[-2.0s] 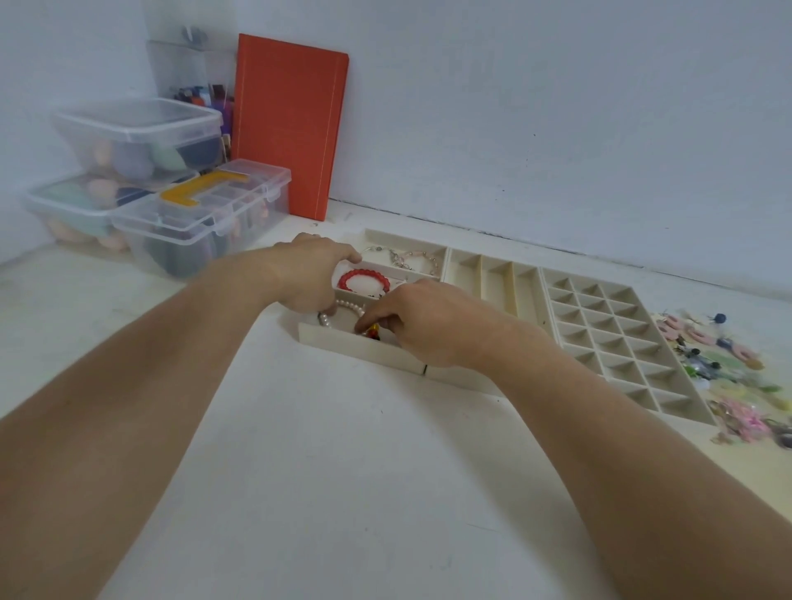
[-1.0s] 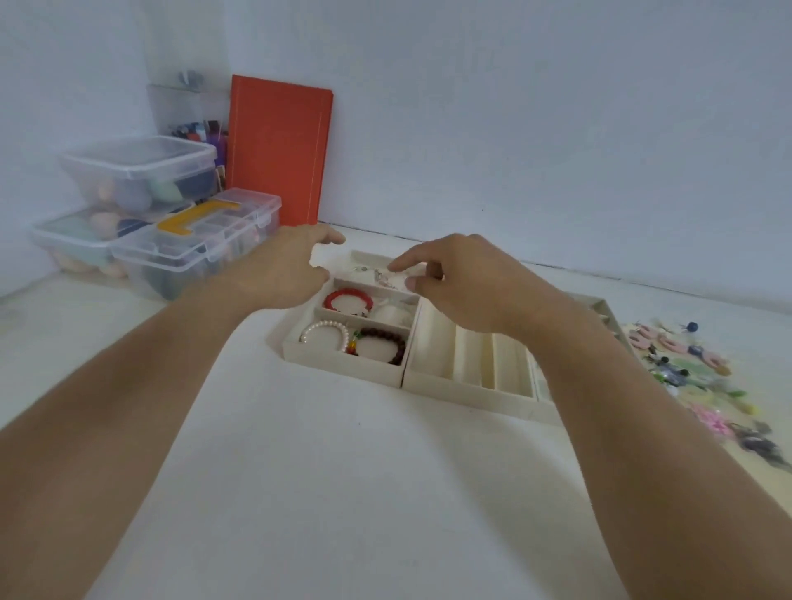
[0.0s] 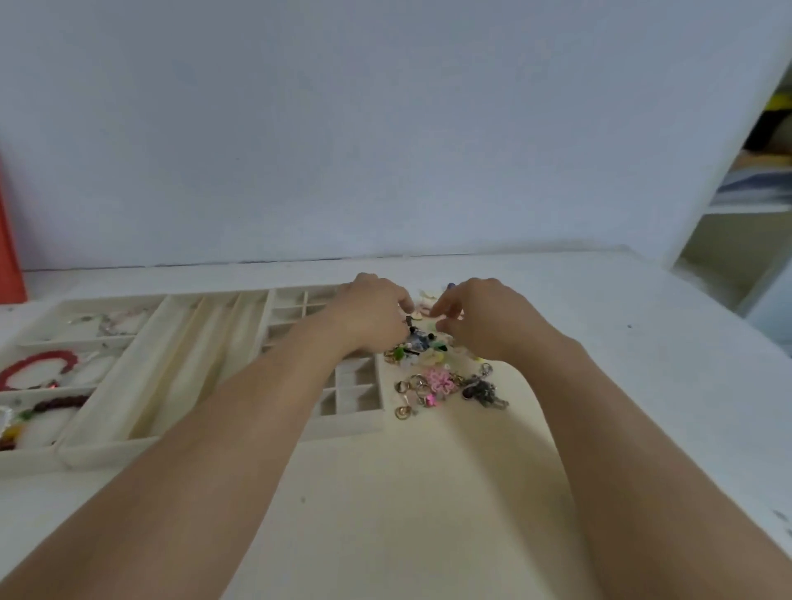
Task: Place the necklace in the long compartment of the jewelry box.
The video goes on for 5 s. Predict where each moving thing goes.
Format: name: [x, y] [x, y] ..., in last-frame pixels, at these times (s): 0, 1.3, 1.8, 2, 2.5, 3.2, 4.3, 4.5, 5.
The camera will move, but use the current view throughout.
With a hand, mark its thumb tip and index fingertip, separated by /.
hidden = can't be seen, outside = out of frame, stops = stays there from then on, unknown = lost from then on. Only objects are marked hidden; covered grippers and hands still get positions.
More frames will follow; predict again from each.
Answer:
dark chain necklace with teardrop pendant: [478, 390] [478, 390] [478, 390] [478, 390] [475, 376] [458, 325] [403, 258] [405, 264] [377, 264]
left hand: [408, 324]/[417, 305] [405, 316]/[404, 313] [412, 315]/[416, 310] [427, 328]/[429, 325] [444, 342]/[445, 339] [455, 285]/[455, 289] [354, 196]/[362, 210] [355, 199]/[362, 212] [303, 207]/[311, 214]
right hand: [439, 319]/[430, 313] [422, 309]/[419, 313] [474, 341]/[472, 338] [473, 392]/[469, 379] [462, 363]/[472, 370] [454, 281]/[456, 288] [438, 319]/[431, 322] [434, 315]/[423, 316] [432, 321]/[422, 326]

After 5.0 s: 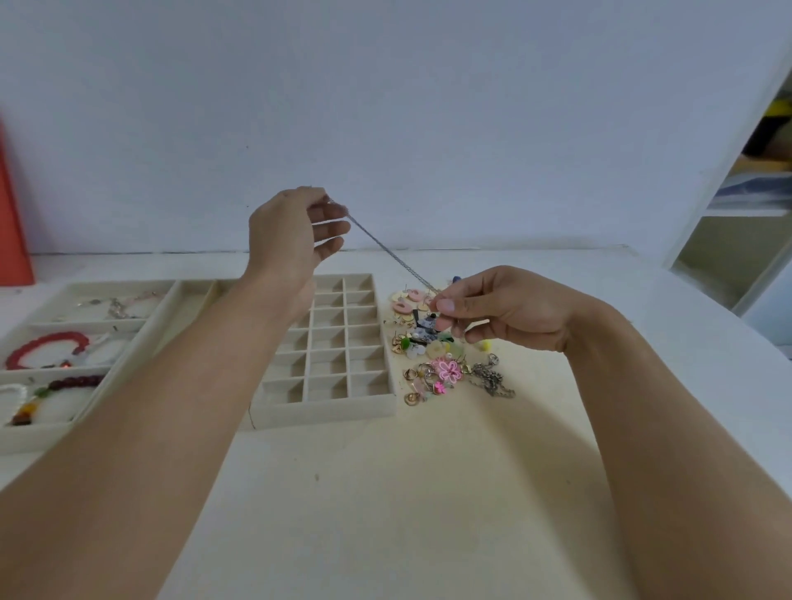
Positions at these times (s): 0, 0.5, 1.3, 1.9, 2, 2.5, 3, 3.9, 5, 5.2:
dark chain necklace with teardrop pendant: [390, 252] [304, 267] [170, 284] [154, 332] [159, 337] [166, 346] stops
left hand: [319, 195]/[326, 201] [197, 256]/[216, 265] [136, 365]/[85, 404] [117, 395]/[116, 400] [122, 396]/[104, 396] [119, 402]/[96, 394] [119, 406]/[101, 397] [111, 405]/[93, 400] [102, 333]/[96, 344] [129, 327]/[125, 334]
right hand: [443, 308]/[433, 314] [402, 289]/[398, 287] [209, 210]/[204, 192] [178, 272]/[167, 259] [185, 276]/[170, 266] [194, 292]/[177, 285] [202, 286]/[168, 285] [197, 295]/[212, 278] [235, 242]/[242, 237] [294, 233]/[302, 238]

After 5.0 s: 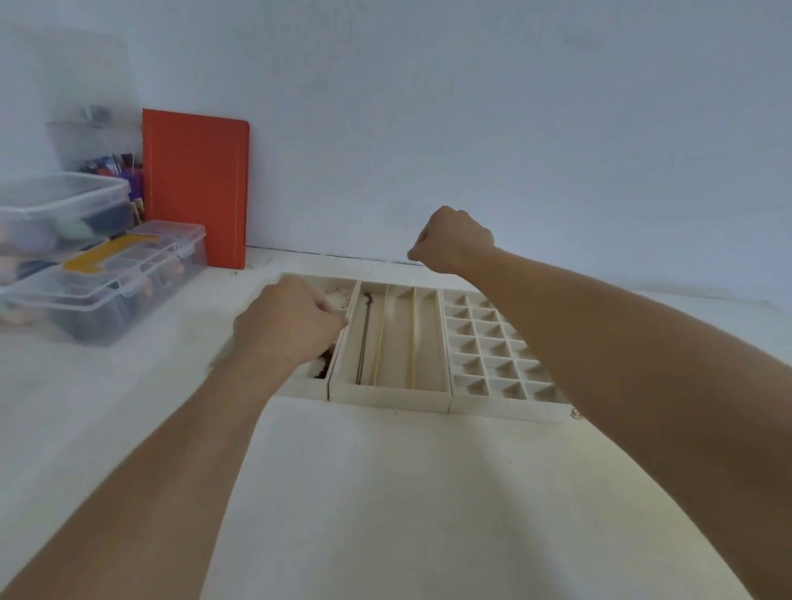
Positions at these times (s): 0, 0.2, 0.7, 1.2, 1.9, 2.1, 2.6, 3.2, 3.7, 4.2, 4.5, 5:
light silver chain necklace: hidden hidden [645, 404] [644, 409] [657, 381] [663, 377] [654, 366] [659, 318] [614, 296] [571, 290] [516, 311] [463, 287]
left hand: [339, 315]/[335, 323] [359, 313]/[356, 318] [576, 346]/[573, 350] [602, 377]/[603, 370] [669, 391]/[653, 388] [670, 375]/[657, 378] [670, 346]/[662, 355] [655, 272]/[651, 278] [570, 248]/[568, 246] [513, 266]/[505, 259] [450, 300]/[440, 295] [419, 338]/[413, 348]
right hand: [421, 255]/[424, 252] [477, 254]/[481, 259] [605, 326]/[613, 336] [633, 412]/[630, 394] [663, 356]/[668, 359] [667, 358]/[673, 362] [674, 410]/[667, 402] [679, 373]/[666, 377] [675, 349]/[640, 347] [658, 318]/[633, 317] [590, 330]/[580, 333] [514, 244]/[515, 244]

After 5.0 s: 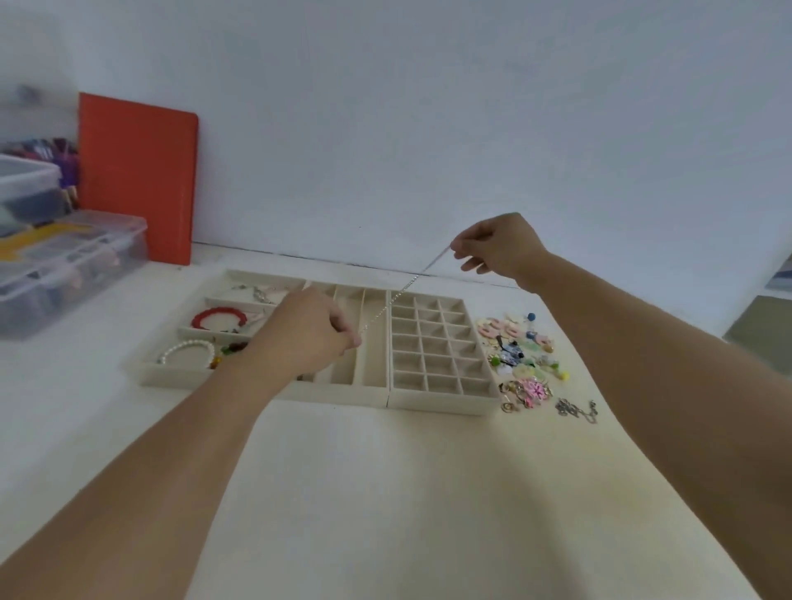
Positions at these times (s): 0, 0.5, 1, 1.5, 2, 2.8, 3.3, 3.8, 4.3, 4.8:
light silver chain necklace: [406, 287] [357, 318] [348, 333] [346, 335] [345, 331] [347, 331] [343, 332] [343, 333] [342, 339] [342, 339]
left hand: [360, 336]/[353, 345] [326, 369]/[328, 369] [327, 375]/[322, 373] [331, 383]/[325, 376] [328, 383]/[325, 368] [331, 379]/[326, 369] [319, 374]/[318, 364] [323, 378]/[318, 370] [334, 311]/[333, 325] [505, 330]/[499, 336]
right hand: [455, 249]/[456, 249] [366, 272]/[364, 273] [360, 288]/[357, 283] [362, 284]/[357, 280] [359, 292]/[362, 284] [366, 288]/[364, 281] [373, 286]/[375, 277] [374, 280]/[376, 271] [432, 269]/[425, 267] [524, 319]/[528, 327]

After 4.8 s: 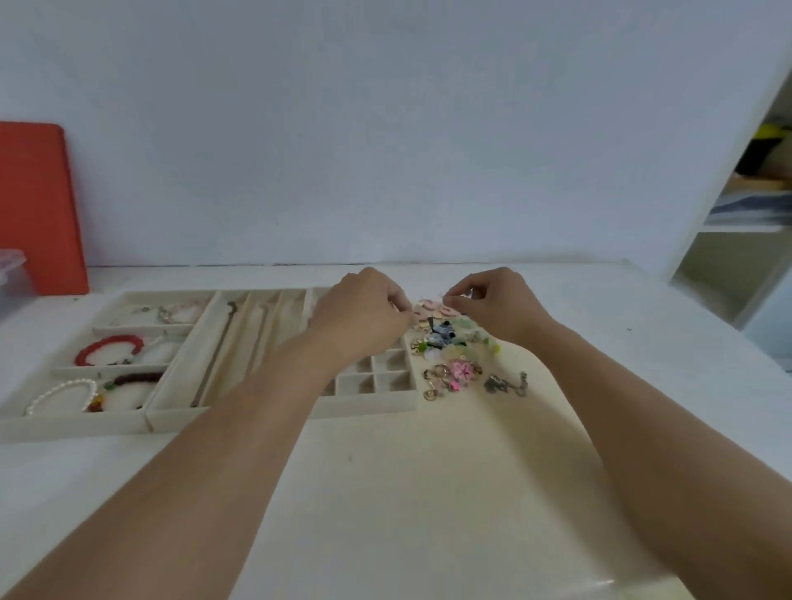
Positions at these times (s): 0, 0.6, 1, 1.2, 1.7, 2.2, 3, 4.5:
silver necklace with heart pendant: [505, 385] [510, 383] [511, 374] [507, 363] [507, 337] [505, 315] [500, 328] [435, 262]
left hand: [418, 314]/[411, 321] [472, 358]/[482, 355] [489, 355]/[491, 350] [511, 345]/[502, 344] [516, 294]/[506, 307] [478, 248]/[478, 262] [505, 267]/[503, 279] [366, 185]/[382, 203]
right hand: [446, 298]/[450, 306] [496, 389]/[489, 373] [498, 352]/[498, 349] [499, 321]/[499, 321] [504, 320]/[490, 320] [503, 323]/[487, 319] [497, 311]/[492, 320] [509, 314]/[494, 315]

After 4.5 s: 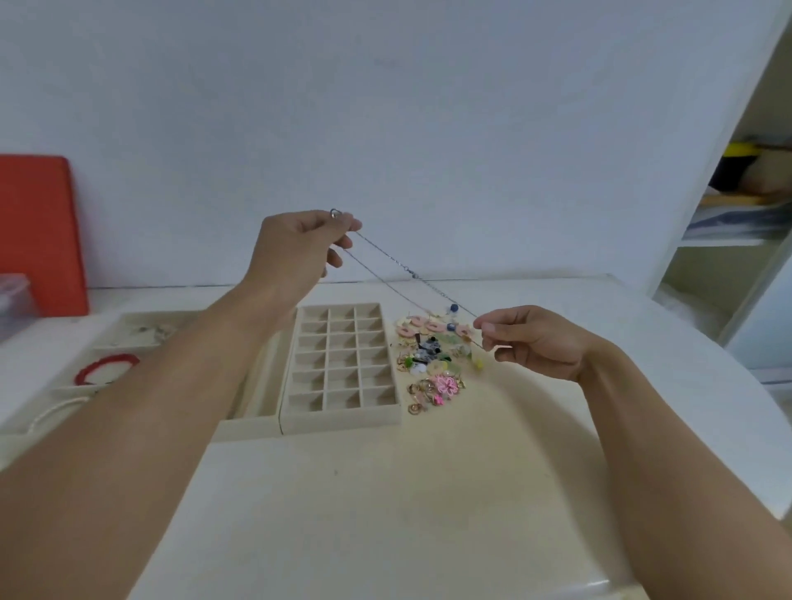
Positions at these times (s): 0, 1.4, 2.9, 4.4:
silver necklace with heart pendant: [408, 282] [290, 301] [263, 338] [259, 336]
left hand: [344, 212]/[359, 228] [228, 378]/[221, 379] [253, 406]/[249, 405] [260, 403]/[238, 413]
right hand: [485, 330]/[472, 331] [371, 228]/[373, 235] [285, 308]/[286, 306] [297, 301]/[294, 294]

